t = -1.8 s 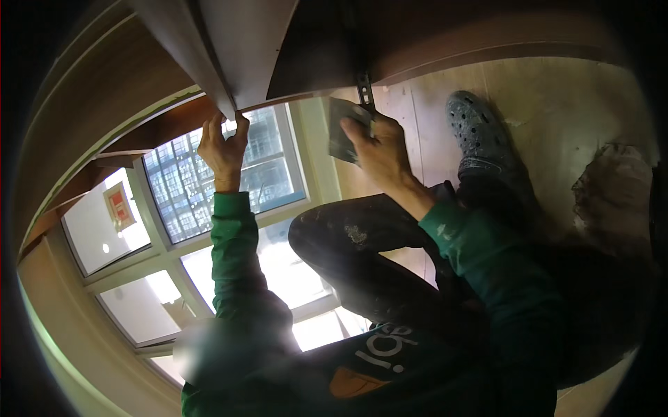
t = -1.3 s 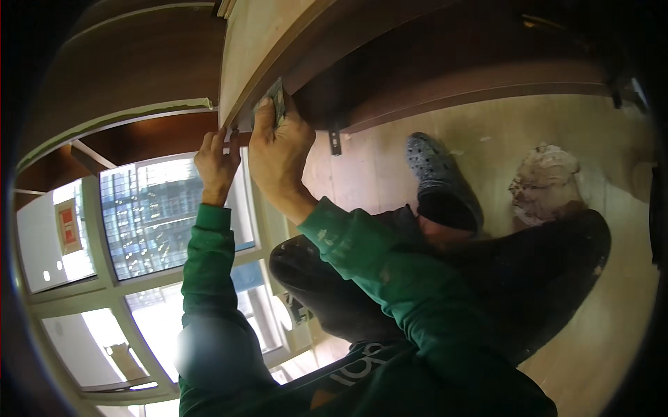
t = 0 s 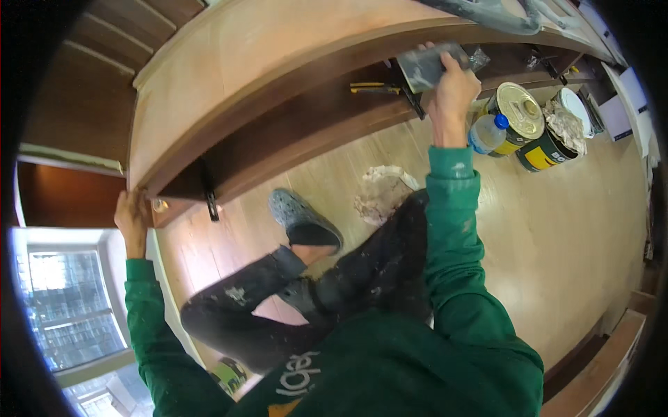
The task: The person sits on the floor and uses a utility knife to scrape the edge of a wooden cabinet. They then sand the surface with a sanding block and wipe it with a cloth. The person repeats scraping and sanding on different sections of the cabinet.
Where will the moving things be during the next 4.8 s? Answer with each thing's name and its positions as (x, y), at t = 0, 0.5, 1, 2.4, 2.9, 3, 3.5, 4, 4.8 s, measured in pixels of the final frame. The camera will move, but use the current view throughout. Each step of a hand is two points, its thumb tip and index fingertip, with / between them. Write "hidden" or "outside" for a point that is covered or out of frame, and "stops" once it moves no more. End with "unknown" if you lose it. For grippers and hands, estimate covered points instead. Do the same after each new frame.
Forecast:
dark gray sanding block: (432, 67) (375, 185) stops
yellow and black utility knife: (376, 89) (365, 86) (341, 140) (172, 223) (177, 219) (176, 218) (163, 229) (160, 232) (159, 233)
left hand: (139, 193)/(138, 188) (143, 195)/(148, 188) (140, 194)/(145, 188) (160, 192)/(169, 178) (164, 194)/(171, 175) (163, 192)/(171, 175) (152, 193)/(161, 178) stops
right hand: (442, 56)/(435, 59) (378, 98)/(382, 89) (352, 136)/(351, 135) (175, 223)/(165, 210) (187, 218)/(186, 213) (185, 218)/(185, 214) (164, 220)/(166, 224) (162, 221)/(164, 226) (157, 224)/(161, 225)

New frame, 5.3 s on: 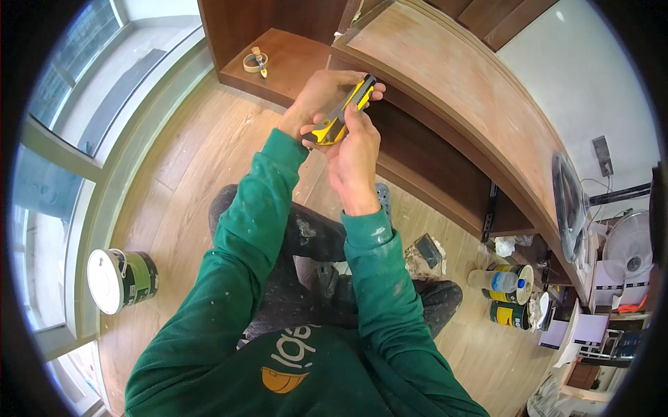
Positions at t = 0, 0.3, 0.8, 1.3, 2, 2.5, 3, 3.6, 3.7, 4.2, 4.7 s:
yellow and black utility knife: (343, 112) (338, 107) (335, 108) (339, 112) (333, 108) (336, 108) (334, 107) (327, 104) (323, 102) (330, 106) (329, 107)
left hand: (359, 74)/(377, 81) (357, 73)/(373, 79) (353, 72)/(368, 76) (357, 74)/(373, 80) (352, 70)/(369, 74) (350, 69)/(365, 74) (352, 71)/(368, 77) (346, 67)/(361, 72) (340, 63)/(355, 68) (350, 68)/(366, 74) (350, 70)/(365, 76)
right hand: (356, 103)/(339, 104) (351, 96)/(336, 98) (347, 96)/(331, 101) (352, 102)/(337, 103) (346, 97)/(330, 97) (348, 97)/(332, 99) (345, 98)/(330, 98) (340, 94)/(325, 95) (334, 89)/(319, 91) (341, 97)/(325, 98) (341, 99)/(323, 99)

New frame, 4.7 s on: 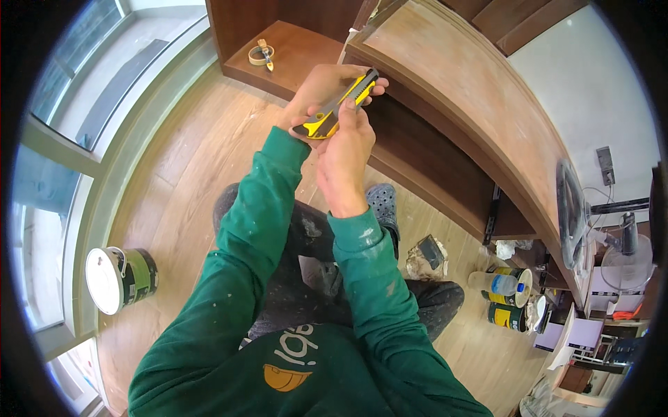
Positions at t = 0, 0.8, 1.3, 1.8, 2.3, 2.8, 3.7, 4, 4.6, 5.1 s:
yellow and black utility knife: (339, 106) (327, 98) (332, 100) (330, 101) (327, 121) (412, 168) (370, 119) (350, 111) (341, 105) (340, 104)
left hand: (362, 68)/(377, 74) (348, 60)/(364, 66) (357, 62)/(371, 68) (350, 62)/(362, 66) (331, 65)/(343, 70) (361, 72)/(368, 67) (329, 59)/(340, 52) (360, 69)/(373, 79) (358, 68)/(370, 80) (353, 65)/(363, 74)
right hand: (353, 99)/(334, 98) (338, 89)/(324, 87) (344, 90)/(330, 89) (342, 94)/(326, 93) (335, 115)/(323, 118) (425, 177)/(417, 163) (383, 114)/(368, 111) (365, 106)/(354, 105) (354, 102)/(342, 101) (350, 97)/(340, 94)

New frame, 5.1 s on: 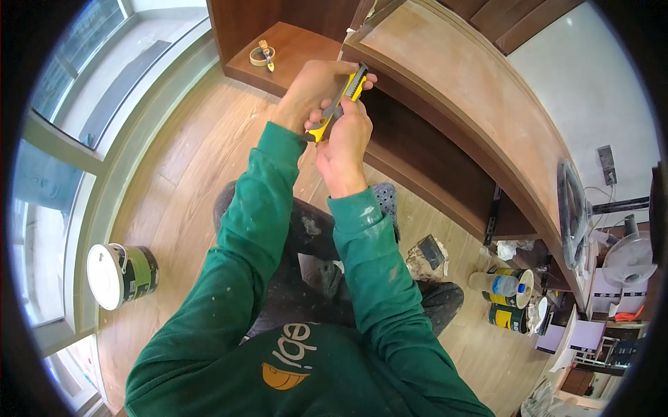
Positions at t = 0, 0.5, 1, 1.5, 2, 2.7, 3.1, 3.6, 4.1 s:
yellow and black utility knife: (338, 104) (339, 107) (332, 100) (331, 99) (331, 100) (327, 110) (366, 150) (346, 114) (326, 98)
left hand: (351, 66)/(361, 75) (353, 68)/(362, 78) (347, 64)/(356, 73) (345, 62)/(354, 70) (346, 63)/(355, 71) (338, 67)/(349, 76) (336, 56)/(345, 56) (340, 59)/(347, 62) (339, 61)/(347, 78)
right hand: (347, 96)/(338, 94) (349, 100)/(339, 98) (342, 91)/(332, 91) (339, 90)/(329, 90) (340, 94)/(331, 92) (338, 102)/(330, 103) (379, 149)/(367, 144) (358, 109)/(347, 106) (336, 89)/(329, 88)

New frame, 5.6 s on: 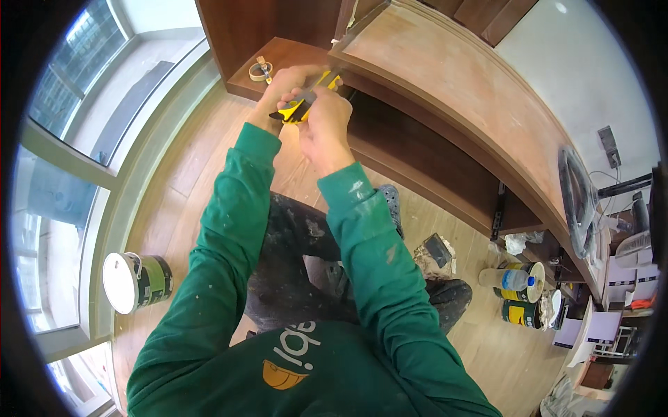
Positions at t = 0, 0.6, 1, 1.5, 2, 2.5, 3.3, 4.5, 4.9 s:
yellow and black utility knife: (308, 98) (347, 139) (375, 121) (352, 106) (343, 92) stops
left hand: (320, 73)/(328, 78) (315, 75)/(323, 77) (329, 67)/(335, 64) stops
right hand: (315, 87)/(306, 86) (355, 127)/(342, 129) (385, 122)/(378, 111) (352, 118)/(364, 93) (341, 107)/(355, 90) (343, 101)/(358, 90) (337, 97)/(355, 93) stops

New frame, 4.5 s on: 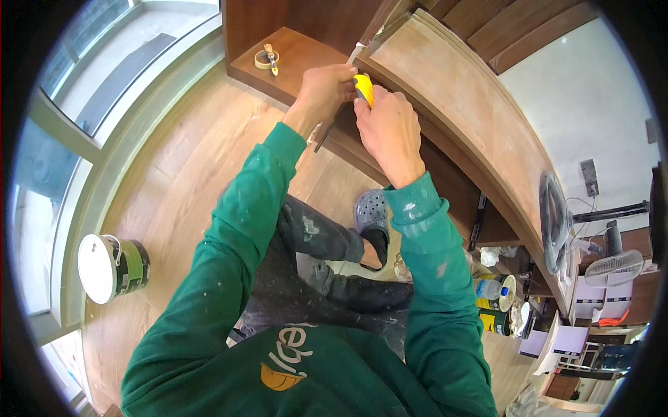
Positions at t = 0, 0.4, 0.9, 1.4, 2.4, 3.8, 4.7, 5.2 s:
yellow and black utility knife: (364, 91) (364, 91) (364, 127) (369, 130) (352, 116) (333, 101) (329, 137) (382, 153)
left hand: (351, 67)/(356, 66) (351, 67)/(356, 67) (343, 70)/(353, 71) (352, 69)/(355, 68) (357, 77)/(362, 82) (342, 72)/(348, 87) (316, 73)/(322, 78) (357, 75)/(364, 76)
right hand: (361, 99)/(376, 99) (361, 100)/(375, 100) (357, 136)/(374, 121) (381, 121)/(367, 120) (368, 111)/(357, 109) (348, 92)/(338, 93) (338, 126)/(328, 129) (391, 148)/(383, 147)

